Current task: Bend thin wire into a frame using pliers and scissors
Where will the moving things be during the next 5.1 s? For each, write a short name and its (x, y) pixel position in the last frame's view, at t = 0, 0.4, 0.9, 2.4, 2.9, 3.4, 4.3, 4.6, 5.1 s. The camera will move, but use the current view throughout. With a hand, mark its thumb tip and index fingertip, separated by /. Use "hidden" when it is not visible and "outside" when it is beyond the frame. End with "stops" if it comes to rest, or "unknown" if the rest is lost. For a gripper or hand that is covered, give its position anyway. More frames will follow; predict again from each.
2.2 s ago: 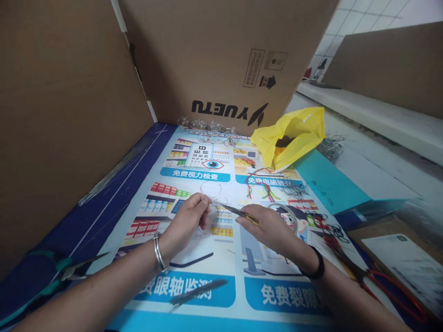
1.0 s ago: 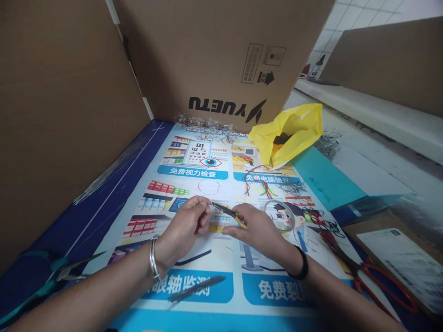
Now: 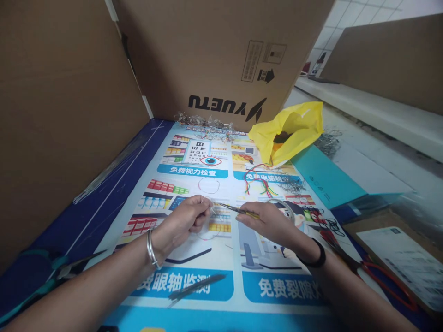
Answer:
thin looped wire frame: (214, 214) (205, 201) (206, 203) (214, 210) (213, 209) (214, 210) (207, 229) (206, 232) (212, 237)
left hand: (213, 205)/(209, 210) (200, 191)/(196, 192) (202, 193)/(199, 193) (210, 201)/(207, 202) (208, 201)/(208, 201) (212, 200)/(212, 200) (217, 222)/(209, 218) (217, 223)/(218, 219) (217, 232)/(220, 235)
right hand: (239, 215)/(242, 220) (238, 222)/(241, 223) (238, 222)/(242, 228) (245, 219)/(248, 210) (246, 218)/(247, 215) (249, 215)/(251, 220) (245, 224)/(243, 226) stops

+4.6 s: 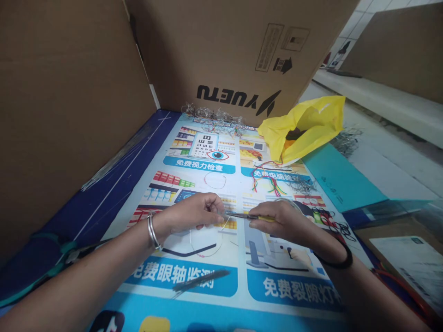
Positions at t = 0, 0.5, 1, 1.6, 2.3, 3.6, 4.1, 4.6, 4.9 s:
yellow-handled needle-nose pliers: (251, 217) (251, 217) (250, 216) (247, 222) (245, 223) (246, 219) (246, 222) (245, 226) (244, 226)
left hand: (224, 220)/(225, 215) (223, 229)/(226, 232) (224, 225)/(227, 230) (219, 215)/(219, 220) (220, 215)/(218, 221) (223, 217)/(222, 223) (223, 220)/(220, 226) (220, 227)/(221, 232) (219, 226)/(220, 230)
right hand: (252, 223)/(250, 224) (251, 224)/(249, 223) (250, 222)/(248, 221) (246, 234)/(244, 222) (243, 235)/(242, 223) (242, 225)/(242, 223) (243, 230)/(241, 224) (243, 241)/(240, 227) (242, 240)/(242, 227)

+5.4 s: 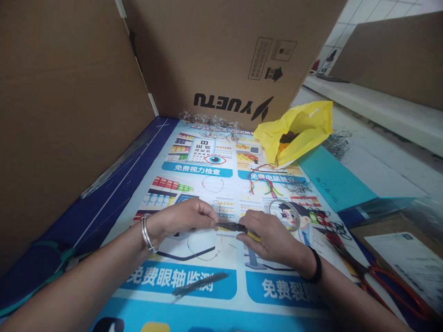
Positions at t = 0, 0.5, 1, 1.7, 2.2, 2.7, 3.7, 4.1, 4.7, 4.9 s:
thin looped wire frame: (210, 232) (212, 228) (214, 220) stops
left hand: (217, 226)/(217, 230) (218, 221)/(216, 228) (214, 217)/(214, 223) (212, 217)/(211, 222) (212, 215)/(211, 220) stops
right hand: (239, 237)/(241, 230) (239, 233)/(240, 231) (239, 231)/(241, 224) (239, 228)/(243, 227) stops

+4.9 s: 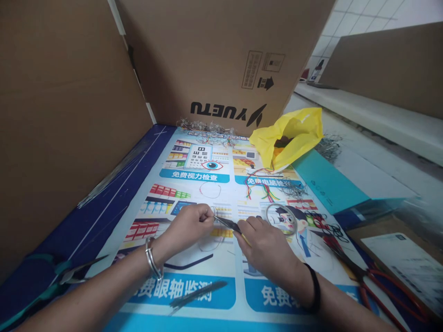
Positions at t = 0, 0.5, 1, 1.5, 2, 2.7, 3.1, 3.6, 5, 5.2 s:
yellow-handled needle-nose pliers: (236, 227) (239, 225) (238, 225) (236, 230) (240, 225) (230, 217) (232, 214) (231, 217) (237, 217) (234, 219)
thin looped wire frame: (214, 228) (213, 223) (212, 224) (209, 228) (200, 220) (199, 219) (201, 223) (202, 229) stops
left hand: (211, 220)/(210, 226) (212, 207)/(217, 219) (215, 211)/(213, 220) (214, 219)/(210, 227) (201, 209)/(196, 218) (201, 208)/(195, 216) (203, 210)/(199, 219) (208, 212)/(206, 221) (206, 209)/(203, 223) (208, 211)/(204, 226)
right hand: (237, 233)/(239, 232) (240, 229)/(239, 228) (239, 230)/(239, 229) (237, 234)/(237, 234) (241, 228)/(245, 228) (235, 222)/(235, 223) (234, 220)/(239, 219) (231, 223)/(236, 221) (234, 221)/(238, 227) (233, 225)/(233, 221)

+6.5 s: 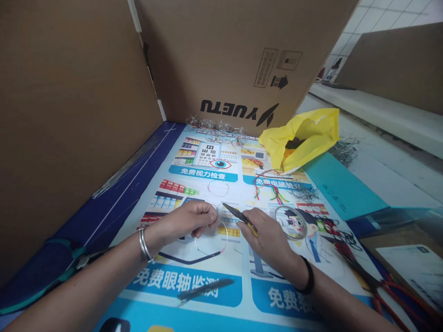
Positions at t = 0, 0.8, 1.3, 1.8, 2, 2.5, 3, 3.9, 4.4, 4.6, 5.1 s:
yellow-handled needle-nose pliers: (243, 218) (242, 218) (249, 215) (252, 216) (244, 220) (241, 225) stops
right hand: (240, 223)/(241, 218) (238, 224)/(241, 220) (245, 222)/(246, 215) (248, 224)/(249, 215) (244, 226)/(244, 220) (242, 231)/(243, 225) (242, 231)/(243, 226) (241, 231)/(242, 225) (239, 232)/(241, 226) (243, 231)/(242, 224) (248, 230)/(243, 222)

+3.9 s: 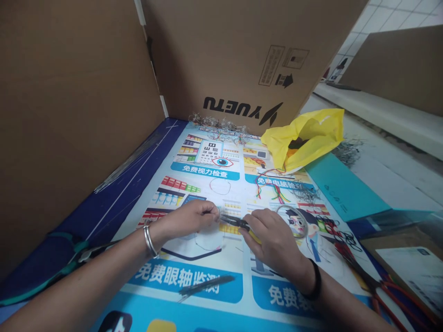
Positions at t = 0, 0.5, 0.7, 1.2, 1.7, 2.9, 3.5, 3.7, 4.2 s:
thin looped wire frame: (215, 227) (214, 227) (215, 226) (216, 227) (215, 227) (221, 226) (224, 230) stops

